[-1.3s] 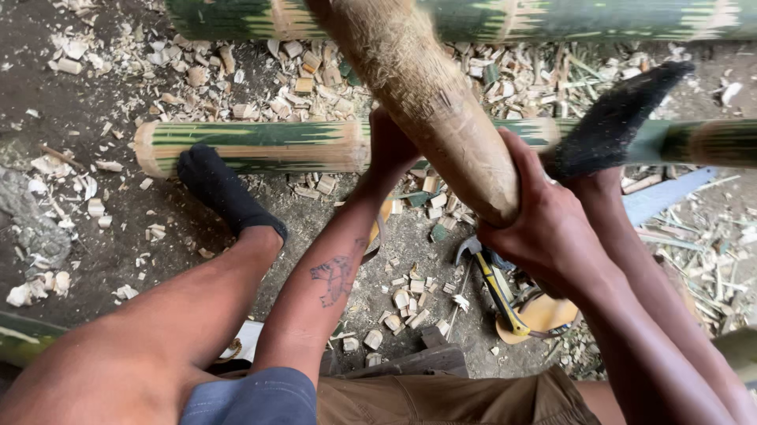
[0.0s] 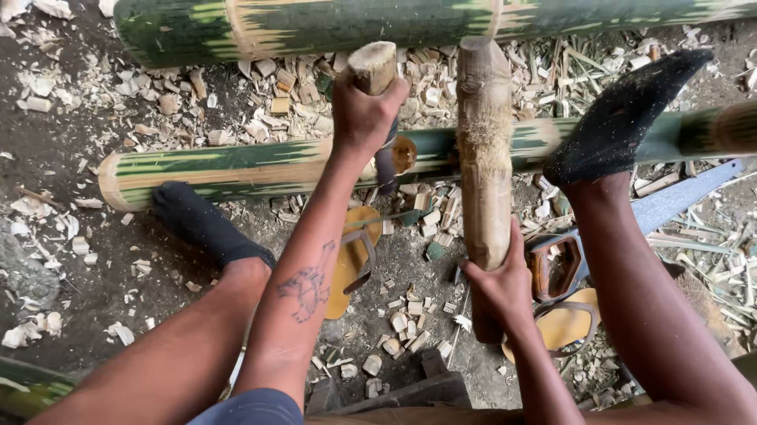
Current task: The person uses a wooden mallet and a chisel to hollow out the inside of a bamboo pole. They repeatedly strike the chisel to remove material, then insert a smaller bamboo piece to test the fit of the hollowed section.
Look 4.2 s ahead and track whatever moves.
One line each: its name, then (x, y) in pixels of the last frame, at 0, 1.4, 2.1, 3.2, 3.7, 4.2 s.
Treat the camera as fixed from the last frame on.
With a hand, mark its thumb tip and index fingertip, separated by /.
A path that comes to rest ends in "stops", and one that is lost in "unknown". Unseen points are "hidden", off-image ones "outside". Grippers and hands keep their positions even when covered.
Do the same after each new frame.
wooden club mallet: (485, 177) (504, 136) (664, 107) (593, 156) (592, 160) (615, 155)
wooden-handled chisel: (377, 106) (409, 86) (416, 104) (408, 106) (408, 105) (427, 113)
left hand: (398, 71)/(392, 62) (432, 62)/(421, 56) (440, 90)/(430, 79) (432, 79)/(435, 92) (429, 83)/(434, 92) (454, 107)/(450, 105)
right hand: (463, 263)/(513, 214) (488, 264)/(544, 193) (576, 216)/(716, 83) (558, 299)/(656, 192) (560, 297)/(659, 177) (561, 269)/(700, 124)

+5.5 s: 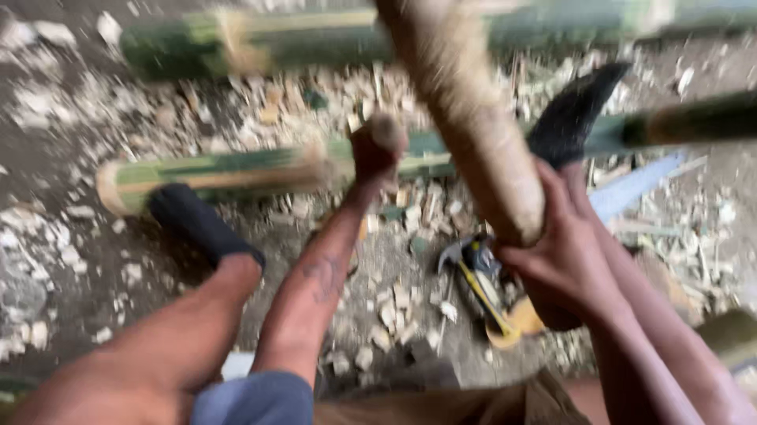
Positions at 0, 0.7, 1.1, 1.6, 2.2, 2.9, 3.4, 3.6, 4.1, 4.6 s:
wooden club mallet: (473, 124) (480, 157) (525, 146) (471, 129) (531, 133) (479, 125) (449, 124) (501, 143) (529, 140) (477, 132)
wooden-handled chisel: (384, 144) (395, 106) (390, 97) (403, 112) (414, 109) (414, 116) (401, 147) (328, 123) (407, 104) (409, 122)
left hand: (402, 129)/(391, 125) (415, 106)/(415, 104) (417, 89)/(416, 93) (438, 113)/(432, 104) (437, 124)/(436, 107) (437, 132)/(434, 118) (424, 133)/(421, 128) (331, 93)/(333, 99) (434, 113)/(429, 111) (436, 135)/(437, 123)
right hand: (495, 241)/(536, 151) (468, 269)/(511, 201) (495, 263)/(557, 175) (481, 245)/(530, 151) (519, 254)/(581, 147) (497, 237)/(530, 167) (469, 249)/(513, 165) (495, 260)/(543, 194) (501, 260)/(553, 183) (489, 243)/(532, 158)

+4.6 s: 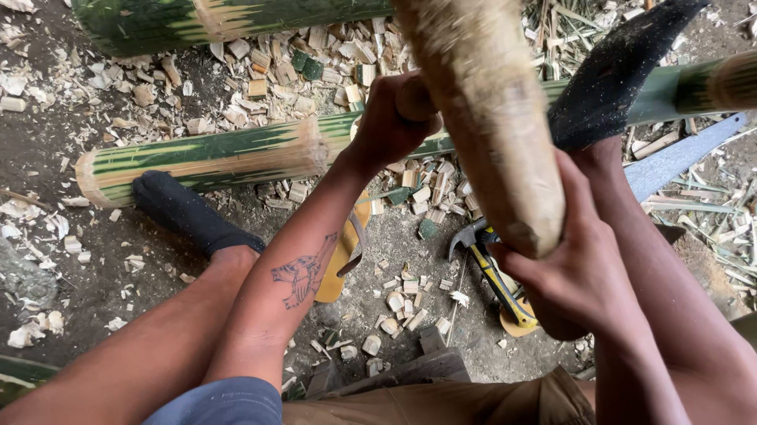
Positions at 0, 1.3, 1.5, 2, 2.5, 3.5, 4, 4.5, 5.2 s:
wooden club mallet: (487, 118) (459, 138) (464, 133) (488, 76) (524, 52) (528, 85) (433, 96) (454, 120) (467, 95)
wooden-handled chisel: (408, 104) (320, 95) (324, 86) (372, 107) (363, 128) (374, 106) (375, 148) (362, 81) (363, 112)
left hand: (440, 118)/(441, 104) (322, 68)/(305, 59) (316, 37)/(303, 33) (403, 110)/(396, 88) (405, 153)/(404, 132) (406, 98)/(403, 99) (404, 146)/(399, 140) (372, 67)/(361, 61) (395, 101)/(393, 105)
right hand: (501, 250)/(554, 149) (473, 254)/(511, 182) (476, 247)/(518, 173) (506, 215)/(573, 106) (540, 218)/(641, 65) (548, 232)/(626, 105) (492, 252)/(529, 141) (455, 242)/(501, 173) (441, 213)/(488, 157)

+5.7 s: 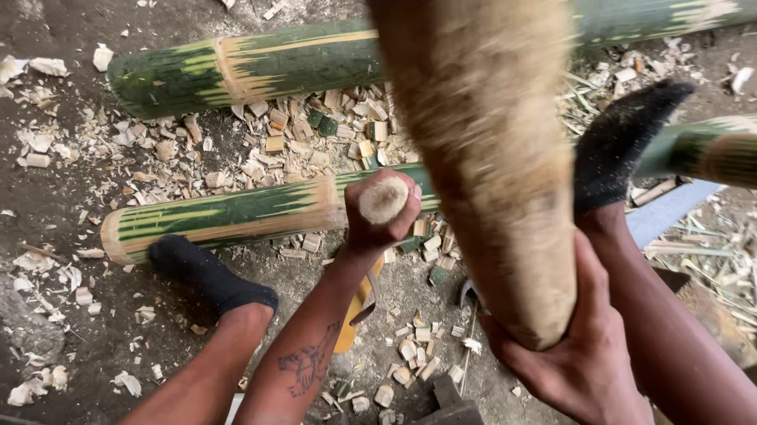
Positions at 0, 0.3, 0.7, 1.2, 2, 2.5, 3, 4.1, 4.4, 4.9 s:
wooden club mallet: (497, 153) (435, 167) (414, 205) (428, 211) (391, 192) (443, 175) (578, 189) (415, 190) (466, 190) (476, 201)
wooden-handled chisel: (384, 201) (387, 201) (388, 221) (392, 228) (371, 202) (357, 185) (404, 215) (388, 215) (407, 223) (357, 180)
left hand: (419, 189)/(415, 185) (423, 194)/(415, 179) (429, 209)/(420, 200) (433, 218)/(424, 206) (410, 206)/(406, 187) (361, 163)/(356, 164) (429, 226)/(425, 213) (429, 227)/(423, 218) (442, 241)/(437, 236) (383, 163)/(382, 163)
right hand: (489, 322)/(566, 221) (495, 348)/(550, 246) (472, 345)/(499, 251) (454, 334)/(499, 264) (446, 335)/(484, 242) (452, 338)/(520, 270) (477, 372)/(571, 291) (458, 339)/(515, 263) (459, 321)/(520, 256) (459, 322)/(515, 253)

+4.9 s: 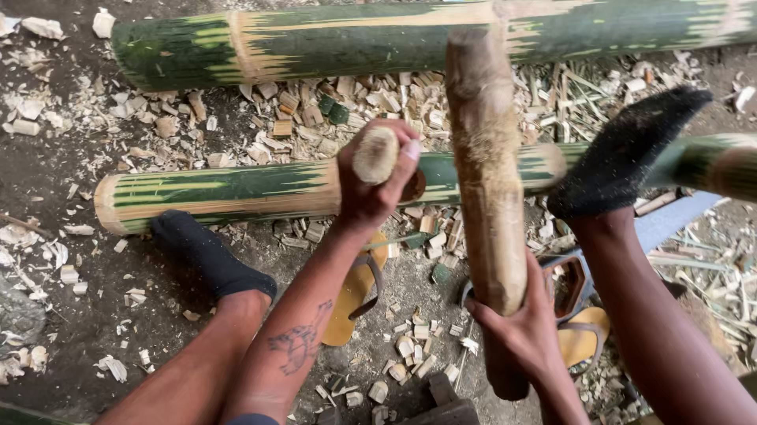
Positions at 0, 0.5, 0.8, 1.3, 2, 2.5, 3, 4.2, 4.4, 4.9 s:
wooden club mallet: (488, 195) (542, 165) (551, 164) (540, 172) (428, 174) (422, 184) (525, 167) (453, 148) (423, 194) (440, 207)
wooden-handled chisel: (383, 163) (407, 168) (410, 176) (410, 185) (391, 185) (378, 186) (403, 170) (398, 194) (396, 197) (392, 205)
left hand: (411, 148)/(409, 148) (439, 168)/(435, 163) (434, 183)/(431, 176) (436, 189)/(435, 181) (449, 204)/(445, 180) (384, 156)/(385, 154) (437, 172)/(432, 175) (430, 215)/(423, 164) (435, 216)/(432, 173) (398, 170)/(407, 167)
right hand: (468, 310)/(523, 246) (500, 318)/(564, 232) (517, 327)/(602, 230) (553, 353)/(615, 231) (491, 322)/(523, 230) (468, 323)/(508, 234) (501, 344)/(579, 259) (486, 333)/(540, 205) (485, 352)/(521, 260) (470, 350)/(516, 268)

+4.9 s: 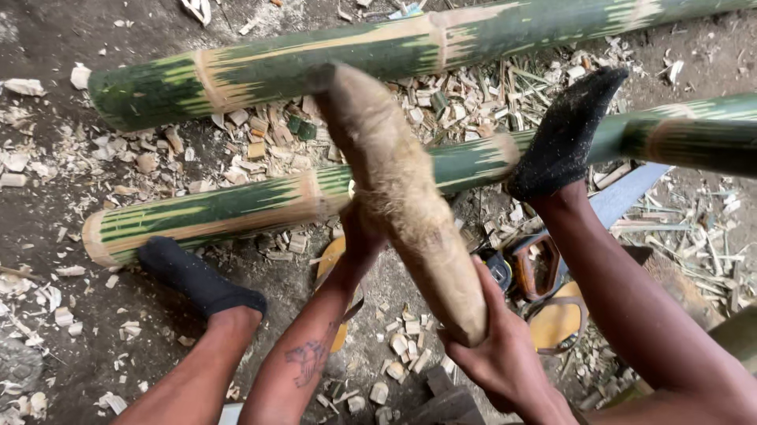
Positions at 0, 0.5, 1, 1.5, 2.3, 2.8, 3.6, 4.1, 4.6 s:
wooden club mallet: (405, 210) (500, 175) (477, 211) (481, 177) (500, 153) (484, 139) (453, 130) (552, 133) (521, 136)
wooden-handled chisel: (367, 215) (388, 210) (323, 181) (321, 122) (341, 122) (342, 129) (342, 140) (349, 126) (349, 125)
left hand: (367, 182)/(376, 178) (410, 208)/(403, 200) (331, 170)/(321, 163) (359, 111)/(319, 94) (366, 108)/(362, 108) (364, 121)/(359, 118) (364, 122)/(358, 103) (365, 124)/(353, 100) (368, 127)/(367, 115)
right hand: (450, 340)/(482, 257) (479, 339)/(533, 262) (470, 329)/(523, 261) (480, 305)/(533, 228) (482, 282)/(547, 203) (480, 275)/(546, 178) (472, 268)/(546, 157) (506, 247)/(665, 121) (486, 250)/(596, 161)

